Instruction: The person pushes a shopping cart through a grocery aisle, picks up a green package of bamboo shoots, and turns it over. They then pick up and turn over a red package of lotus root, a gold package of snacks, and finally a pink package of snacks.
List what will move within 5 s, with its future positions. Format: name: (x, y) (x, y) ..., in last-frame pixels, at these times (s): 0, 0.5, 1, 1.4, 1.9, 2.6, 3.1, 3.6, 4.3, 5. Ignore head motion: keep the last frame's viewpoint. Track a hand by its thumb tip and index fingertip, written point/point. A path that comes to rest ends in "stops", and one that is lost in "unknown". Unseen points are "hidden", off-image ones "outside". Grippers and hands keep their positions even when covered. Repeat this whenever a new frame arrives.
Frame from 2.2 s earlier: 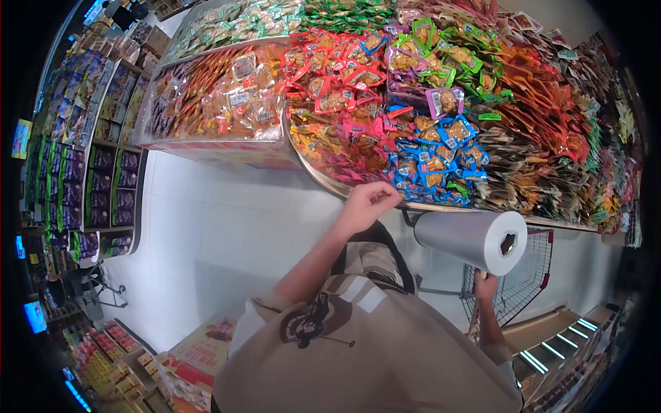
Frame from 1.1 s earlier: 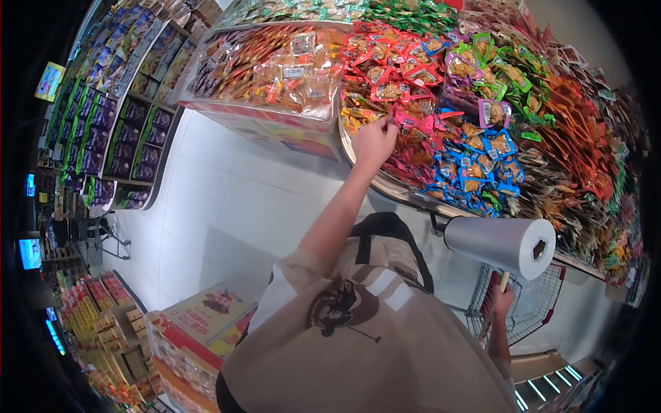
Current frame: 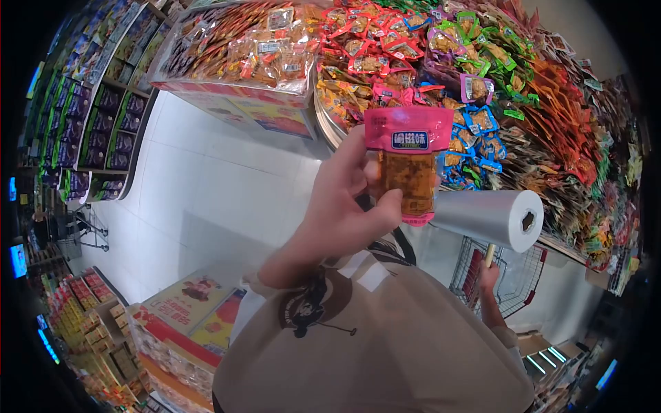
pink snack packet: (407, 163) (416, 165) (421, 162) (427, 166) (429, 172) (427, 179) (424, 171) (419, 170) (417, 171) (420, 175)
left hand: (389, 196)/(403, 124) (390, 196)/(406, 121) (411, 187)/(417, 121) (407, 186)/(421, 123) (404, 191)/(424, 131) (407, 200)/(426, 140) (407, 187)/(424, 132) (410, 187)/(420, 136) (408, 189)/(415, 138) (409, 204)/(422, 152)
right hand: (484, 261)/(482, 265) (483, 260)/(482, 264) (483, 260)/(483, 262) (483, 260)/(483, 262) (493, 253)/(490, 255) (494, 252)/(492, 254) (488, 255)/(497, 248) (488, 255)/(495, 248) (488, 254)/(489, 256) (489, 253)/(489, 256)

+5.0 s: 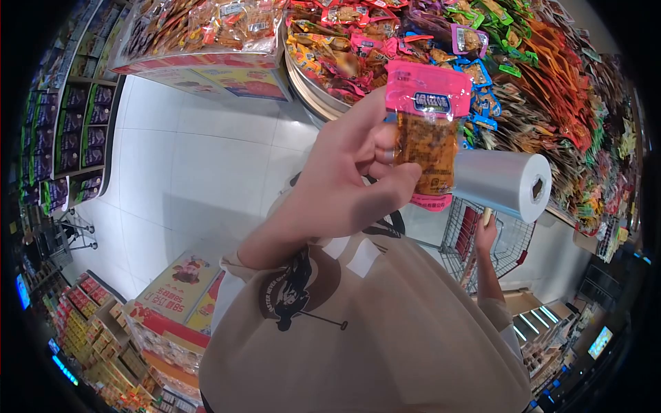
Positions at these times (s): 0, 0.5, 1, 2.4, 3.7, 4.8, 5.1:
pink snack packet: (427, 134) (429, 134) (360, 59) (346, 49) hidden hidden hidden
wire shopping cart with red trim: (489, 242) (489, 242) (502, 241) (506, 240) (513, 239) (515, 223) (501, 216)
left hand: (413, 173)/(427, 103) (426, 179)/(430, 105) (376, 81)/(360, 41) (329, 48)/(339, 40) (281, 193)/(277, 195) (297, 178)/(297, 180) (294, 179)/(294, 180)

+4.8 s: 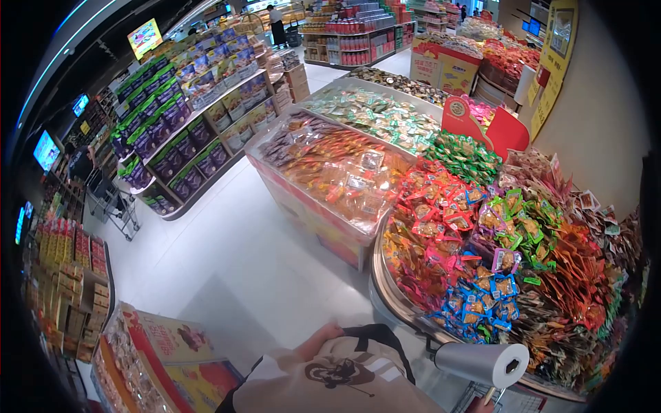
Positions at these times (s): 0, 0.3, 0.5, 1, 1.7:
wire shopping cart with red trim: (508, 403) (497, 398) (489, 394) (503, 400) (502, 406)

